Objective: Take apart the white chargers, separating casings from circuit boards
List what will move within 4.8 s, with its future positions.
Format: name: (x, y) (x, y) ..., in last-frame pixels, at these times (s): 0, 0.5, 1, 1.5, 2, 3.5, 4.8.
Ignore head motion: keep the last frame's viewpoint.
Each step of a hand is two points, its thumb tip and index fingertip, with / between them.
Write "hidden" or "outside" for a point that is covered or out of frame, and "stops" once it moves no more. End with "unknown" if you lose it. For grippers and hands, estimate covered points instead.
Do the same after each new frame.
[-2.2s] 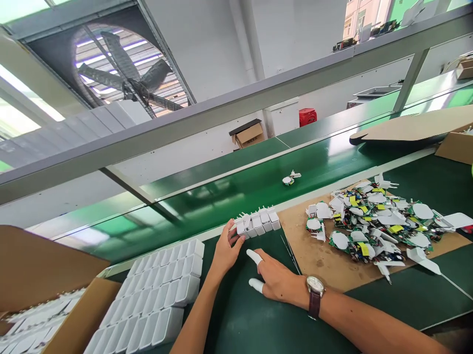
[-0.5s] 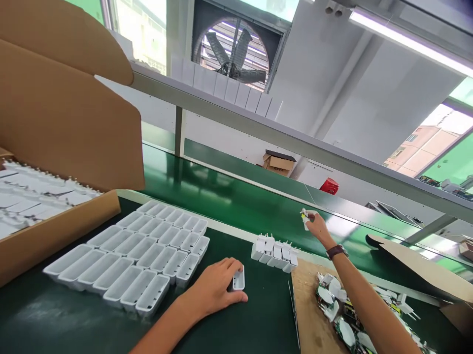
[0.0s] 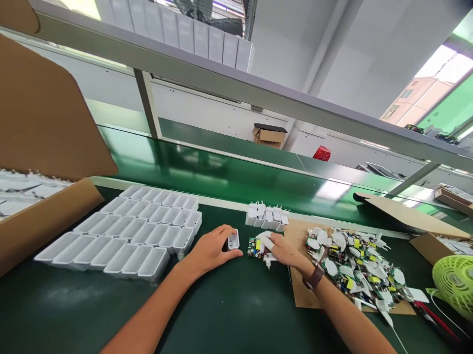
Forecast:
white charger casing: (234, 240) (236, 241) (239, 238) (246, 239) stops
circuit board with white plug cap: (260, 248) (251, 253) (246, 251) (244, 254) (243, 255) (245, 260) (240, 246)
left hand: (239, 251)/(237, 236) (240, 253)/(239, 230) (238, 249)/(237, 222) (243, 248)/(249, 227) (244, 250)/(252, 230) (246, 254)/(255, 233) (252, 251)/(240, 214)
right hand: (260, 236)/(259, 248) (261, 261)/(254, 237) (268, 252)/(268, 228) (268, 255)/(262, 235) (266, 255)/(261, 236) (261, 257)/(258, 241) (259, 251)/(250, 243)

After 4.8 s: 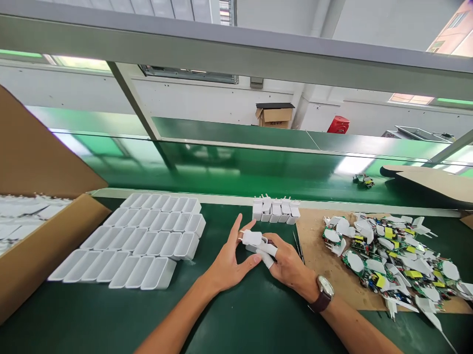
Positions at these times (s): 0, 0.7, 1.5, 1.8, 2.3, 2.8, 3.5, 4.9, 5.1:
white charger casing: (252, 243) (256, 244) (258, 247) (259, 251) (257, 244) (257, 251) (241, 231) (248, 210) (248, 210)
white charger casing: (186, 246) (186, 246) (186, 246) (186, 246) (186, 246) (186, 246) (186, 246) (186, 246) (200, 244)
left hand: (257, 254)/(240, 213) (245, 237)/(249, 225) (263, 262)/(252, 226) (266, 264)/(259, 234) (264, 260)/(256, 232) (259, 260)/(266, 251) (244, 237)/(243, 229) unknown
right hand: (266, 252)/(255, 244) (262, 252)/(256, 237) (266, 245)/(259, 244) (265, 245)/(257, 248) (260, 253)/(262, 239) (253, 269)/(255, 229) (252, 270)/(257, 232) (257, 272)/(253, 244) (259, 269)/(254, 244)

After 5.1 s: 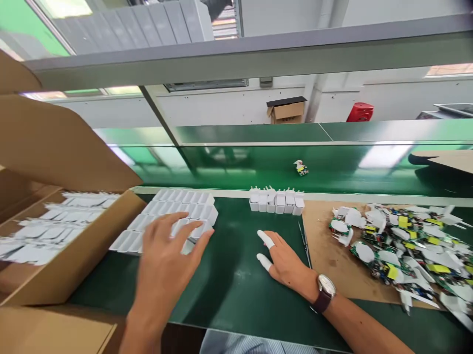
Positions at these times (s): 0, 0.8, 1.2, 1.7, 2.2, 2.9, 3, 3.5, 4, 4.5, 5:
white charger casing: (212, 229) (253, 227) (253, 228) (253, 230) (245, 224) (247, 227) (247, 227) (247, 229) stops
circuit board with white plug cap: (301, 168) (301, 168) (280, 166) (265, 156) (265, 256) (265, 232) (265, 232) (268, 234) (259, 225) stops
left hand: (203, 233)/(200, 226) (255, 243)/(250, 231) (256, 253)/(256, 214) (250, 247)/(254, 213) (245, 233)/(244, 216) (248, 237)/(246, 219) (248, 237)/(246, 219) (248, 238)/(246, 220) (252, 240)/(248, 212) (250, 235)/(254, 215) (251, 237)/(255, 217)
right hand: (262, 253)/(256, 230) (285, 221)/(279, 204) (284, 172)/(287, 168) (264, 162)/(266, 157) (283, 243)/(263, 238) (271, 245)/(266, 232) (277, 244)/(266, 224) (280, 244)/(267, 221) (272, 236)/(267, 214) (273, 241)/(264, 219) (272, 240)/(262, 218)

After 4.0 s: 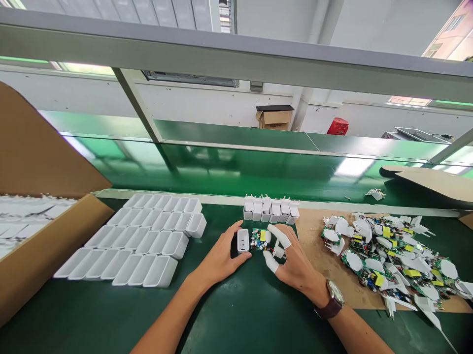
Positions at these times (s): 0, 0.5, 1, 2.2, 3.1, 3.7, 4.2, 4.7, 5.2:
white charger casing: (243, 240) (245, 242) (247, 242) (250, 243) (253, 247) stops
circuit board with white plug cap: (261, 240) (261, 242) (262, 241) (266, 240) (252, 243) (252, 242) (258, 242) (253, 243) (253, 244)
left hand: (247, 254)/(242, 222) (246, 248)/(251, 227) (246, 250)/(252, 228) (248, 251)/(252, 226) (247, 244)/(248, 222) (253, 256)/(240, 218) (246, 243)/(248, 230) stops
right hand: (272, 249)/(269, 227) (273, 255)/(265, 233) (272, 254)/(264, 231) (275, 256)/(266, 230) (261, 258)/(252, 244) (268, 258)/(255, 244) (259, 258)/(250, 247) (258, 258)/(251, 246) (259, 257)/(260, 247)

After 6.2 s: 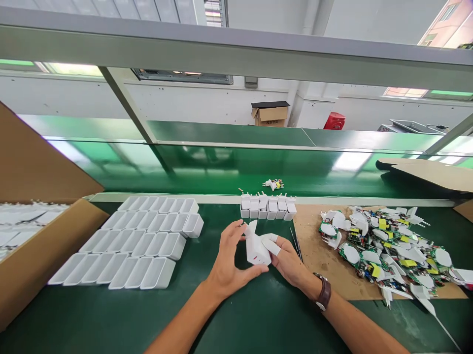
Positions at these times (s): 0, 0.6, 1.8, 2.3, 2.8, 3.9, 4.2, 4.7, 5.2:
white charger casing: (257, 250) (256, 246) (256, 249) (231, 211) (236, 208) stops
white charger casing: (194, 225) (194, 225) (194, 225) (194, 225) (194, 225) (194, 225) (205, 221) (245, 242) (243, 240)
circuit board with white plug cap: (273, 184) (273, 184) (273, 184) (273, 184) (245, 185) (277, 264) (272, 258) (266, 248) (260, 234)
left hand: (263, 265)/(245, 226) (254, 253)/(249, 229) (265, 257)/(260, 240) (231, 215)/(226, 194) (231, 180)/(230, 173) (229, 230)/(226, 225) (205, 231)/(207, 236) (253, 260)/(248, 225) (243, 247)/(247, 226)
right hand: (262, 239)/(254, 243) (263, 238)/(256, 243) (255, 262)/(253, 227) (254, 265)/(255, 232) (255, 268)/(249, 239) (262, 250)/(255, 232) (263, 259)/(261, 232) (274, 253)/(262, 229) (272, 251)/(268, 231)

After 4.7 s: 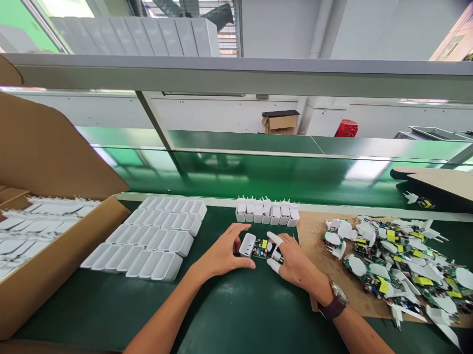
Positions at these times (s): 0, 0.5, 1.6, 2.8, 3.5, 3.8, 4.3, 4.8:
circuit board with white plug cap: (265, 250) (255, 232) (249, 235) (252, 233) (249, 236) (244, 236) (246, 236) (257, 232)
left hand: (253, 263)/(251, 229) (245, 249)/(249, 229) (247, 251)/(253, 231) (248, 252)/(254, 232) (252, 249)/(252, 226) (244, 236)/(251, 229) (251, 253)/(246, 222) (254, 253)/(250, 226)
right hand: (275, 259)/(265, 234) (272, 255)/(268, 233) (266, 260)/(263, 237) (266, 258)/(262, 233) (273, 245)/(267, 235) (259, 256)/(249, 242) (260, 256)/(250, 249) (263, 254)/(255, 243)

